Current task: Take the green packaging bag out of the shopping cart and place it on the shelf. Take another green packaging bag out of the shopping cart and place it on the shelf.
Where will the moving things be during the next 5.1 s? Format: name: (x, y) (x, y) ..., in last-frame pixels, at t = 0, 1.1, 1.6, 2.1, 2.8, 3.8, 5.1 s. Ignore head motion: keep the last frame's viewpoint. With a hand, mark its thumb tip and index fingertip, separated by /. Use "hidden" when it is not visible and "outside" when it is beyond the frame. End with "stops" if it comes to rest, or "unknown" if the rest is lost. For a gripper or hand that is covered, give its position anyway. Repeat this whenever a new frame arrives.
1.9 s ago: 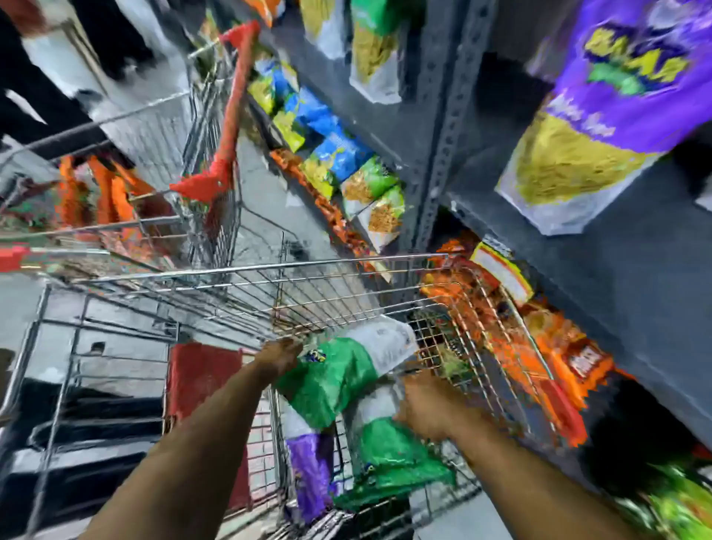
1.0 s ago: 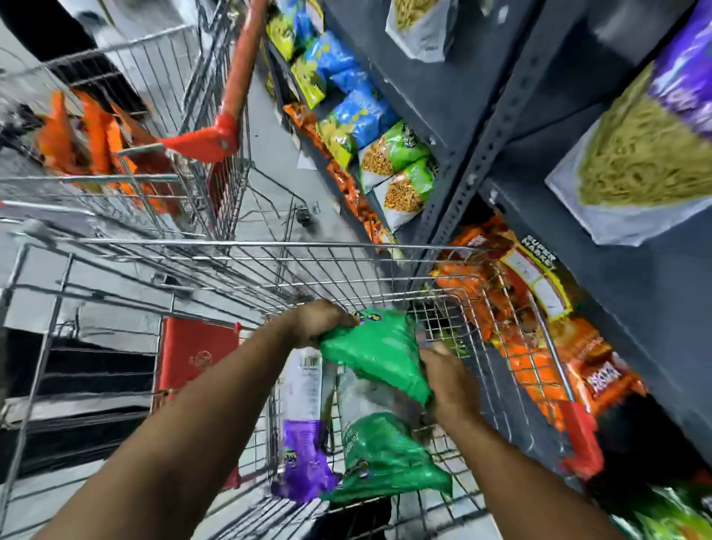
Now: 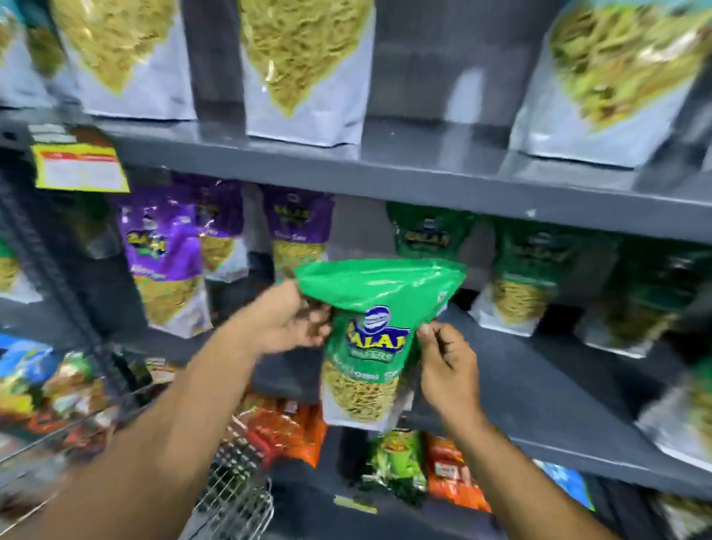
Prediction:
green Balaji Ratlami Sev bag: (373, 340) (566, 339) (536, 352) stops
green Balaji Ratlami Sev bag: outside outside outside outside outside (246, 330) (427, 309)
left hand: (330, 291)/(328, 316) (510, 385)/(511, 354) (296, 372)/(295, 347) outside outside (206, 349)/(208, 340) (257, 337)/(267, 333)
right hand: (419, 329)/(414, 342) (601, 374)/(601, 366) (379, 405)/(378, 379) (140, 530)/(126, 519) outside (293, 315)/(291, 316) (388, 386)/(400, 368)

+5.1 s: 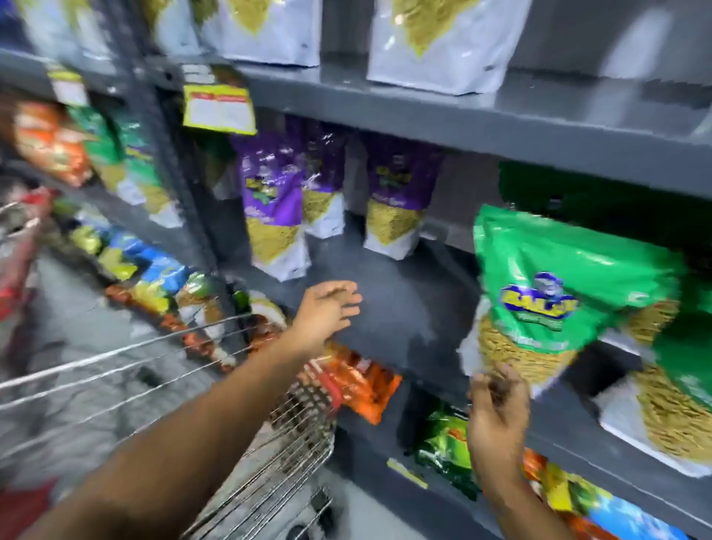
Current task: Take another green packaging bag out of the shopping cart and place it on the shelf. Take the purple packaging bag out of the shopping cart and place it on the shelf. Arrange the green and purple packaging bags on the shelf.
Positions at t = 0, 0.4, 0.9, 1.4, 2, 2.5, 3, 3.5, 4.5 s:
purple Balaji Aloo Sev bag: (146, 529) (146, 529) (146, 538) outside (182, 432) (279, 272) (365, 235) (357, 241) (357, 241)
left hand: (350, 291)/(360, 290) (116, 421)/(109, 431) (114, 519)/(121, 537) (131, 512)/outside (100, 448)/(127, 429) (217, 247)/(228, 236) (325, 202)/(331, 187) (352, 258)/(335, 231) (500, 390)/(498, 332)
right hand: (477, 374)/(495, 360) (229, 420)/(224, 409) outside outside (201, 392)/(198, 393) (320, 239)/(320, 243) (400, 213)/(397, 213) (403, 250)/(424, 224) (601, 247)/(607, 211)

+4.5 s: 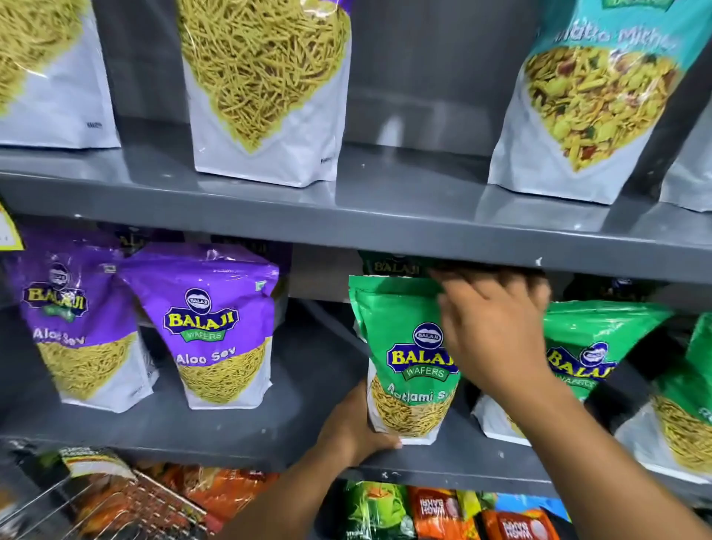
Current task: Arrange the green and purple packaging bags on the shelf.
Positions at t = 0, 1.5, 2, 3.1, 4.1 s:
green Balaji Ratlami Sev bag: (574, 365) (592, 376) (586, 371) (609, 369) hidden
green Balaji Ratlami Sev bag: (412, 359) (413, 358) (413, 358) (429, 355) (372, 318)
purple Balaji Aloo Sev bag: (211, 328) (211, 328) (211, 328) (211, 328) (243, 335)
left hand: (406, 446)/(387, 384) (529, 447)/(506, 407) (540, 447)/(504, 403) (312, 435)/(231, 390) (255, 410)/(213, 363)
right hand: (449, 302)/(444, 270) (599, 306)/(588, 297) (682, 313)/(668, 304) (417, 378)/(396, 368) (155, 254)/(180, 244)

